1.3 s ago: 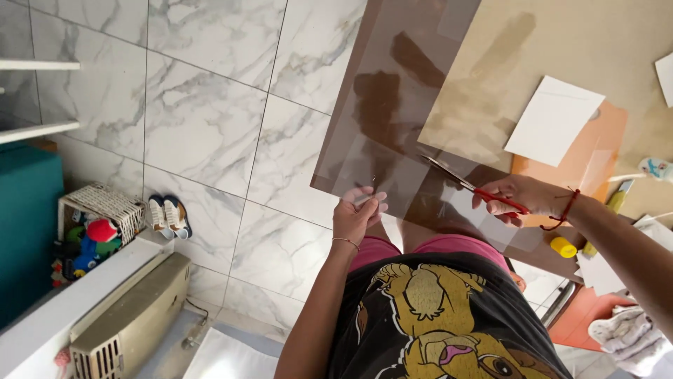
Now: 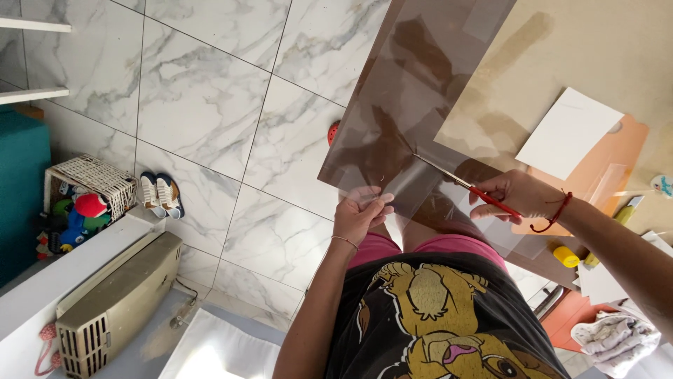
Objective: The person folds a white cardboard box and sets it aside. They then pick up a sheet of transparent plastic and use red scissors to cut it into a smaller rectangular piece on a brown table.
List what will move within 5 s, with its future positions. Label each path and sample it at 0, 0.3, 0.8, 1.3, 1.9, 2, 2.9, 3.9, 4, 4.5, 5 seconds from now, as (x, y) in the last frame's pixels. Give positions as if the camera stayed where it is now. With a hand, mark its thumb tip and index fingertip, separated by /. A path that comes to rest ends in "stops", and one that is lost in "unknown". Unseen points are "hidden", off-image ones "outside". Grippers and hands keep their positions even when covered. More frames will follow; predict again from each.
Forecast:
red-handled scissors: (470, 188) (459, 181) (452, 178) (431, 163) (420, 157) (416, 154) (662, 237) outside outside outside (616, 377)
small transparent plastic piece: (387, 184) (387, 180) (388, 186) (389, 192) (393, 197) (392, 196) (526, 257) outside outside outside outside
large transparent plastic sheet: (457, 79) (463, 76) (459, 77) (461, 76) (464, 74) (463, 73) (496, 30) stops
left hand: (383, 201)/(380, 193) (390, 209)/(387, 195) (389, 209)/(385, 197) (397, 214)/(394, 202) (399, 219)/(399, 209) (401, 220)/(398, 206) (489, 266)/(503, 253) outside outside outside outside
right hand: (472, 217)/(473, 211) (468, 206)/(458, 197) (462, 201)/(454, 196) (440, 185)/(431, 176) (429, 179)/(420, 173) (424, 177)/(414, 170) (588, 251)/(617, 252) outside outside outside outside

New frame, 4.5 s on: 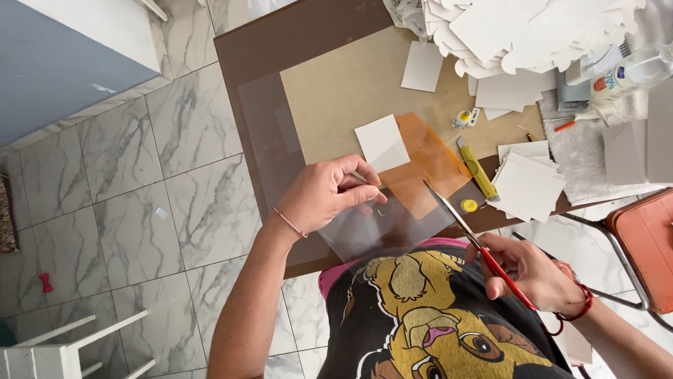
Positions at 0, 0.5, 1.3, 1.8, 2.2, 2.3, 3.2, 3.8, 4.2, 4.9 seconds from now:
red-handled scissors: (478, 246) (476, 250) (465, 238) (443, 204) (421, 193) (420, 193) (429, 183) (422, 184) stops
small transparent plastic piece: (383, 208) (382, 219) (393, 224) (392, 209) (382, 208) (382, 208) (325, 184) (355, 219) (381, 223) (371, 223)
left hand: (377, 191)/(372, 192) (379, 196)/(374, 196) (395, 206)/(392, 203) (393, 193)/(392, 187) (379, 186)/(378, 181) (377, 188)/(377, 183) (319, 198)/(315, 198) (345, 231)/(344, 231) (282, 240)/(272, 239) (281, 226)/(268, 214)
right hand: (489, 287)/(471, 268) (462, 282)/(473, 275) (452, 260)/(462, 265) (432, 226)/(428, 220) (422, 213)/(418, 203) (423, 215)/(419, 205) (435, 209)/(439, 189) (378, 227)/(376, 218) (398, 231)/(407, 221) (385, 234)/(395, 218)

